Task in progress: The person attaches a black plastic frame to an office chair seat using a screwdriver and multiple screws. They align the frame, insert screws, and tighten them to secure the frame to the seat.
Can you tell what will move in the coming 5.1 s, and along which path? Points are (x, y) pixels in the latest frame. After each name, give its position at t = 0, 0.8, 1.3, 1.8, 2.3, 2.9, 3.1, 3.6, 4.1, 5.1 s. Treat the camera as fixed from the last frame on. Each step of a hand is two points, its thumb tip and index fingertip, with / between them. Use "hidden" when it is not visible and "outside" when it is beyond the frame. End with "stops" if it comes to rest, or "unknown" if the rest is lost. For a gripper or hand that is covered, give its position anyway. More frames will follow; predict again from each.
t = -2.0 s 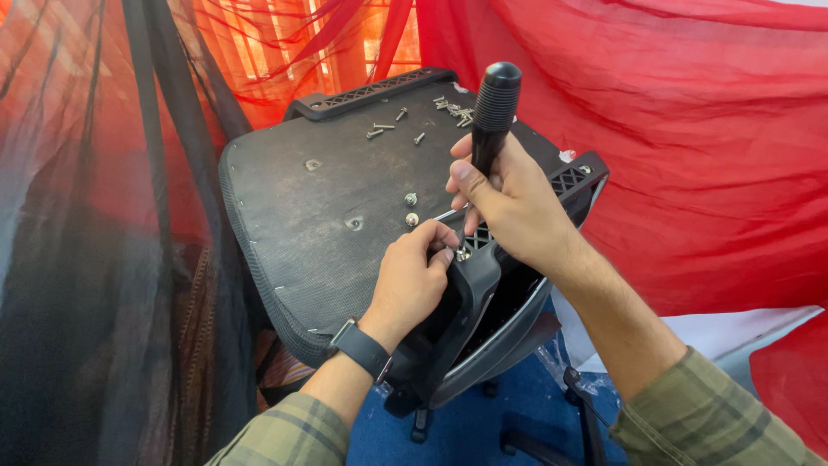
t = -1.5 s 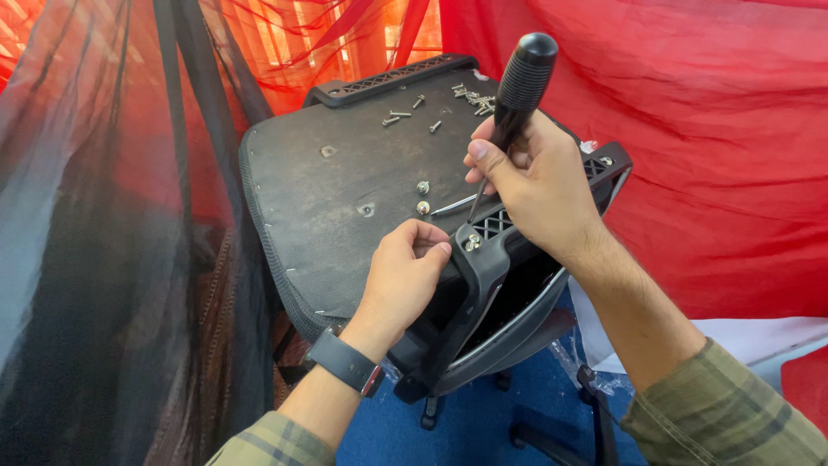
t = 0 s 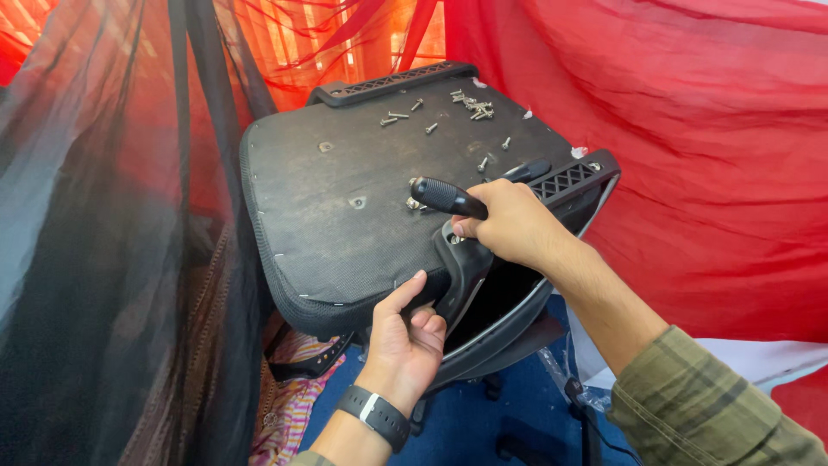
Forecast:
large screwdriver with ribbed black handle: (472, 207) (473, 243) (459, 246) (456, 248) (454, 200) (446, 205) (442, 211) (441, 210) (442, 208) (471, 237)
black plastic armrest frame: (474, 259) (452, 256) (436, 268) (439, 271) (455, 255) (452, 257) (453, 259) (448, 258) (451, 259) (447, 246)
silver screw: (455, 237) (446, 230) (446, 230) (446, 230) (446, 230) (441, 231) (438, 231) hidden hidden (435, 222)
left hand: (419, 276)/(414, 285) (406, 269)/(397, 290) (374, 251)/(414, 272) (391, 258)/(414, 287) (393, 257)/(419, 285) (398, 256)/(416, 282) (403, 258)/(418, 278) (396, 256)/(413, 274) (391, 259)/(413, 280) (380, 264)/(396, 279)
right hand: (455, 230)/(459, 223) (428, 257)/(478, 252) (422, 246)/(481, 243) (417, 246)/(470, 249) (427, 207)/(447, 206) (427, 220)/(439, 209) (424, 221)/(433, 208) (433, 224)/(438, 218) (417, 224)/(437, 216) (431, 254)/(469, 241)

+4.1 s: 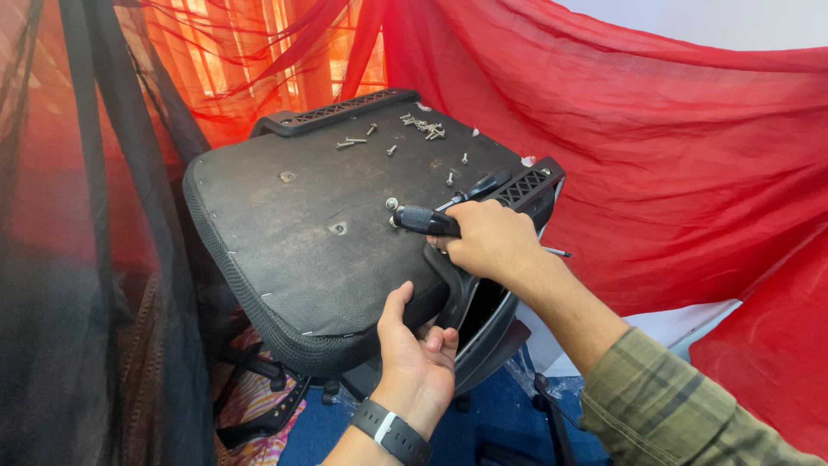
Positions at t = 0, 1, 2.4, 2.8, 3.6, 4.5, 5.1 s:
large screwdriver with ribbed black handle: (452, 227) (480, 250) (459, 216) (459, 221) (454, 218) stops
left hand: (406, 283)/(427, 301) (400, 290)/(413, 302) (400, 290)/(413, 310) (399, 290)/(416, 307) (403, 294)/(416, 310) stops
right hand: (431, 244)/(445, 235) (447, 272)/(476, 255) (447, 236)/(450, 222) (439, 239)/(452, 227) (434, 240)/(450, 223) (451, 239)/(445, 226) (436, 243)/(460, 230)

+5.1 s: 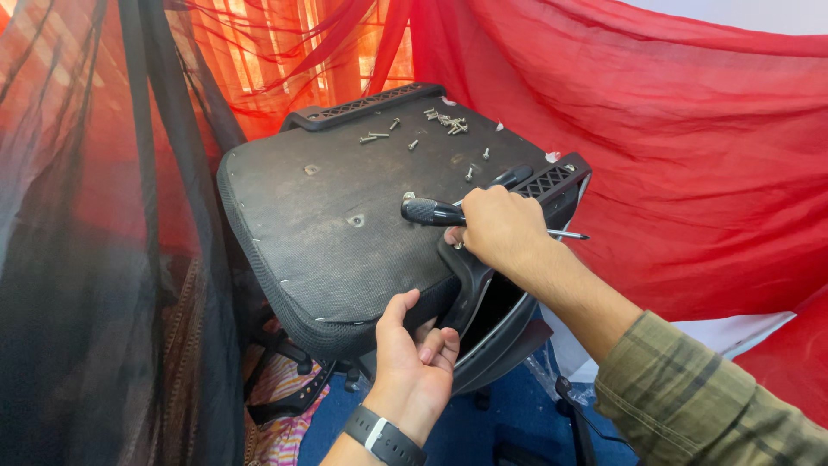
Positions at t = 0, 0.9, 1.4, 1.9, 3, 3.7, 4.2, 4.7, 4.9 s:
large screwdriver with ribbed black handle: (462, 216) (462, 216) (485, 193) (520, 219) (529, 232) (527, 229) (515, 238) (504, 213) (496, 208)
black plastic armrest frame: (475, 268) (475, 268) (477, 262) (473, 257) (484, 240) (480, 238) (479, 238) (481, 252) (486, 258)
silver screw: (458, 243) (458, 244) (475, 241) (493, 238) (507, 226) hidden hidden (482, 223) (479, 228)
left hand: (411, 294)/(424, 311) (414, 293)/(421, 316) (412, 293)/(424, 310) (406, 287)/(421, 294) (426, 270)/(448, 283) (434, 277)/(445, 298) (450, 278)/(447, 302) (462, 294)/(449, 315) (464, 302)/(450, 321)
right hand: (448, 240)/(473, 228) (453, 239)/(462, 219) (470, 217)/(480, 216) (506, 240)/(501, 236) (495, 232)/(510, 237) (494, 234)/(497, 236) (489, 240)/(494, 229) (491, 228)/(480, 222) (485, 229)/(474, 231)

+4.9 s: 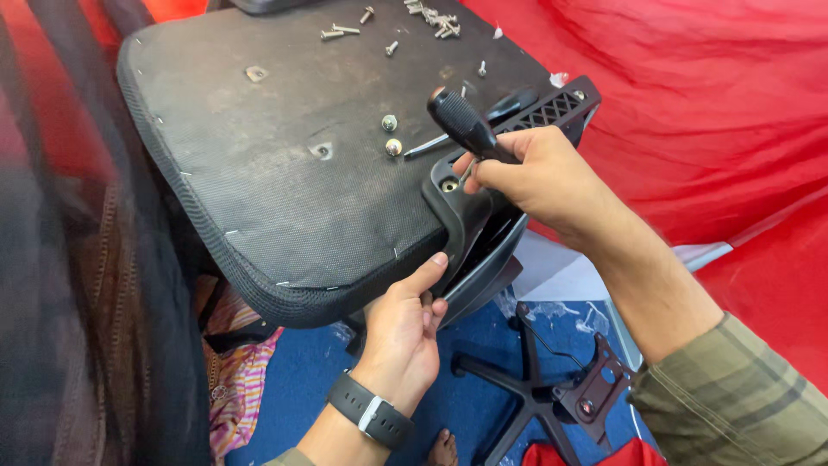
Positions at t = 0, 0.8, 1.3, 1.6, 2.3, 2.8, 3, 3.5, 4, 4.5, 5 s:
large screwdriver with ribbed black handle: (489, 149) (481, 170) (472, 179) (478, 178) (468, 176) (472, 180) (473, 177) (468, 176) (468, 182) (461, 177) (461, 179)
black plastic armrest frame: (468, 207) (474, 224) (473, 228) (476, 227) (475, 228) (476, 232) (477, 230) (473, 236) (470, 234) (467, 235) (464, 245)
silver screw: (466, 172) (457, 196) (453, 201) (456, 202) (455, 203) (454, 204) (454, 204) (454, 203) (454, 203) hidden hidden
left hand: (440, 257)/(423, 278) (441, 267)/(420, 291) (441, 269)/(418, 293) (445, 270)/(421, 292) (446, 271)/(422, 293) (444, 273)/(421, 295) (444, 272)/(421, 295) (445, 276)/(419, 294) (441, 275)/(418, 291) (436, 278)/(414, 294) (435, 282)/(411, 299)
right hand: (474, 175)/(458, 176) (459, 187)/(454, 189) (461, 198)/(456, 182) (465, 197)/(466, 174) (454, 203)/(470, 183) (454, 201)/(461, 179) (466, 198)/(471, 183) (458, 197)/(471, 186) (461, 200)/(460, 181) (438, 200)/(467, 181) (447, 198)/(467, 188)

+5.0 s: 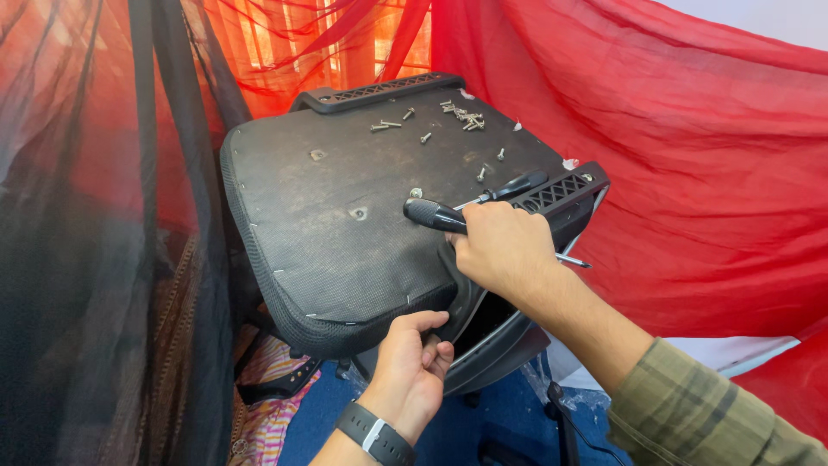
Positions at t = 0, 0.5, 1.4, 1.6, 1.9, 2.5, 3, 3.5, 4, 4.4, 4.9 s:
large screwdriver with ribbed black handle: (464, 224) (465, 225) (463, 233) (465, 229) (464, 231) (468, 232) (461, 234) (467, 232) (466, 230) (471, 221) (501, 111)
left hand: (441, 314)/(419, 327) (440, 314)/(419, 327) (438, 315)/(424, 327) (439, 315)/(425, 328) (439, 316)/(417, 329) (438, 317)/(418, 331) (436, 319)/(425, 331) (456, 327)/(437, 348) (463, 274)/(452, 275) (460, 256)/(446, 247) (469, 249)/(453, 244)
right hand: (451, 239)/(471, 233) (447, 240)/(473, 235) (469, 248)/(469, 236) (461, 241)/(477, 238) (466, 243)/(463, 231) (470, 247)/(462, 236) (461, 245)/(466, 232) (466, 247)/(465, 235) (451, 246)/(465, 230) (450, 238)/(472, 237) (490, 122)/(478, 114)

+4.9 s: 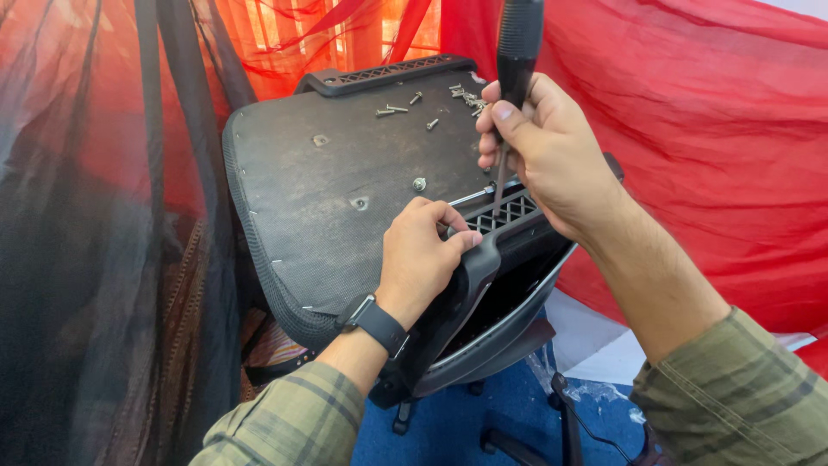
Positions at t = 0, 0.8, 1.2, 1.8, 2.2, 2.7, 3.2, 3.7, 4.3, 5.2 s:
large screwdriver with ribbed black handle: (512, 93) (501, 128) (509, 129) (511, 138) (504, 140) (507, 144) (513, 138) (497, 140) (484, 140) (497, 150)
left hand: (478, 237)/(462, 232) (471, 240)/(461, 229) (466, 239)/(460, 229) (460, 237)/(459, 229) (459, 237)/(459, 230) (458, 235)/(459, 230) (459, 236)/(460, 230) (465, 236)/(461, 225) (467, 233)/(461, 226) (442, 234)/(460, 223)
right hand: (500, 105)/(489, 97) (486, 139)/(478, 131) (489, 144)/(488, 132) (491, 147)/(491, 132) (473, 153)/(487, 131) (475, 158)/(489, 140) (481, 151)/(497, 129) (463, 154)/(488, 125) (469, 163)/(462, 142) (459, 177)/(480, 162)

